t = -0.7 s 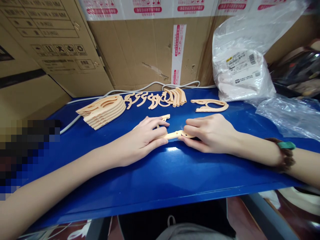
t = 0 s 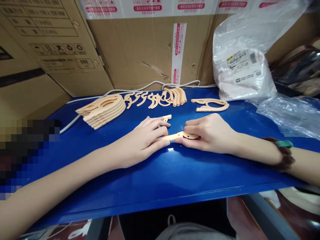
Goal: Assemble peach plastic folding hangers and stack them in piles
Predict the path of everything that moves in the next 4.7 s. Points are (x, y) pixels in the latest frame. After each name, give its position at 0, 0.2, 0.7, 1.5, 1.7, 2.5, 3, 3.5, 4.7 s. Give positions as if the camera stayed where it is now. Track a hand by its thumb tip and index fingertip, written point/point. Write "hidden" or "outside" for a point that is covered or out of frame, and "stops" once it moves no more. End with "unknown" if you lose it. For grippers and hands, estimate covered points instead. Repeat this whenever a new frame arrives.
peach plastic folding hanger: (166, 133) (166, 135) (165, 136) (163, 138) (164, 138) (165, 132) (163, 139) (164, 138) (164, 135)
left hand: (170, 142)/(169, 144) (171, 142)/(168, 142) (171, 143)/(170, 138) (165, 133)/(162, 119) (167, 133)/(164, 119) (165, 131)/(163, 118) (165, 133)/(164, 120) (165, 136)/(164, 120) (167, 138)/(167, 123)
right hand: (178, 140)/(196, 141) (179, 140)/(196, 142) (180, 142)/(196, 143) (183, 162)/(191, 148) (183, 163)/(184, 146) (180, 148)/(180, 133) (181, 160)/(172, 148) (183, 155)/(172, 148) (182, 146)/(170, 144)

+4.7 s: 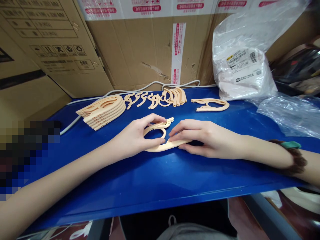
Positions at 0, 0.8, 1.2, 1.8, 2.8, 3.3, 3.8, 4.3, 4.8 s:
peach plastic folding hanger: (164, 135) (164, 136) (163, 136) (165, 138) (171, 136) (173, 135) (179, 126) (213, 93) (212, 100)
left hand: (167, 138)/(167, 124) (165, 141)/(171, 125) (162, 135)/(171, 126) (155, 129)/(166, 126) (168, 150)/(171, 120) (170, 149)/(170, 119) (173, 145)/(163, 97) (168, 138)/(162, 105) (168, 139)/(164, 110)
right hand: (182, 147)/(170, 145) (180, 146)/(170, 143) (180, 144)/(171, 143) (183, 132)/(175, 132) (181, 155)/(168, 122) (180, 157)/(168, 122) (184, 139)/(174, 108) (213, 99)/(209, 78) (215, 105)/(208, 86)

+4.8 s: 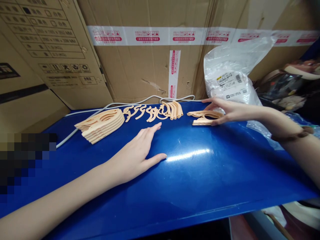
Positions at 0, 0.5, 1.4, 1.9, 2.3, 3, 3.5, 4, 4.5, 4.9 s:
peach plastic folding hanger: (206, 117) (205, 117) (205, 117) (205, 117) (205, 118) (205, 119) (201, 124) (194, 151) (196, 155) (219, 177)
peach plastic folding hanger: (206, 121) (206, 121) (206, 121) (206, 121) (206, 121) (205, 123) (201, 129) (197, 140) (199, 132) (196, 151)
left hand: (166, 155)/(162, 127) (167, 154)/(162, 127) (166, 155)/(162, 129) (166, 155)/(162, 129) (166, 155)/(163, 130) (167, 155)/(163, 130) (167, 155)/(163, 130) (170, 162)/(171, 137) (182, 168)/(186, 141) (180, 154)/(182, 143)
right hand: (209, 121)/(202, 104) (209, 124)/(200, 104) (207, 125)/(199, 106) (207, 124)/(198, 106) (210, 126)/(202, 106) (214, 127)/(201, 109) (211, 134)/(192, 113) (214, 150)/(179, 136) (203, 127)/(199, 125) (209, 158)/(210, 149)

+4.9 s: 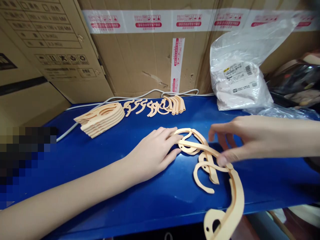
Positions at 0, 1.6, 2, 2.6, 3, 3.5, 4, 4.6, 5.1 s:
peach plastic folding hanger: (222, 177) hidden (206, 134) (194, 132) (191, 136) (194, 136) stops
peach plastic folding hanger: (198, 148) (205, 157) (205, 156) (192, 141) (190, 143) (194, 142) (195, 142) stops
left hand: (180, 150)/(183, 139) (189, 159)/(191, 130) (196, 161)/(189, 142) (184, 147)/(179, 126) (181, 147)/(178, 128) (181, 147)/(179, 131) (181, 147)/(180, 131) stops

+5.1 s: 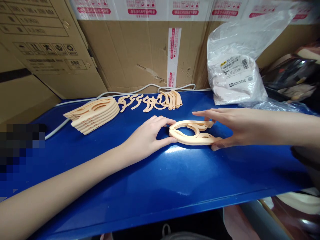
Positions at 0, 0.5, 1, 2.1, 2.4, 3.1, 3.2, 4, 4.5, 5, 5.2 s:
peach plastic folding hanger: (193, 131) (193, 130) (193, 130) (193, 130) (197, 122) (204, 108) (203, 108) (191, 109) stops
peach plastic folding hanger: (193, 136) (193, 136) (193, 136) (191, 136) (195, 127) (202, 113) (202, 113) (196, 114) stops
left hand: (180, 141)/(178, 126) (180, 140)/(178, 125) (180, 140)/(179, 125) (179, 146)/(176, 118) (179, 146)/(175, 118) (179, 146)/(175, 119) (179, 146)/(174, 120) (165, 132)/(160, 118) stops
right hand: (211, 146)/(192, 113) (210, 147)/(192, 112) (210, 147)/(192, 112) (197, 142)/(178, 112) unknown

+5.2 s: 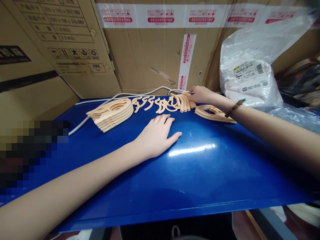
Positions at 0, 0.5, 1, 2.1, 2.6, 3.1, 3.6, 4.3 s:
curved peach plastic hanger arm: (192, 99) (193, 98) (194, 92) (193, 131) (193, 131) (193, 131) (197, 135) (191, 139)
curved peach plastic hanger arm: (188, 101) (188, 101) (188, 101) (188, 101) (191, 100) (193, 93) (191, 118) (189, 131)
left hand: (181, 133)/(175, 120) (181, 133)/(174, 120) (181, 132)/(174, 114) (182, 130)/(178, 130) (181, 130)/(177, 130) (181, 130)/(178, 131) (183, 133)/(185, 135) (177, 135)/(177, 126)
right hand: (187, 99)/(187, 97) (187, 99)/(188, 95) (189, 89)/(188, 88) (191, 99)/(190, 98) (188, 100)/(188, 96) (191, 95)/(192, 90) (200, 127)/(192, 121) (195, 136)/(187, 133)

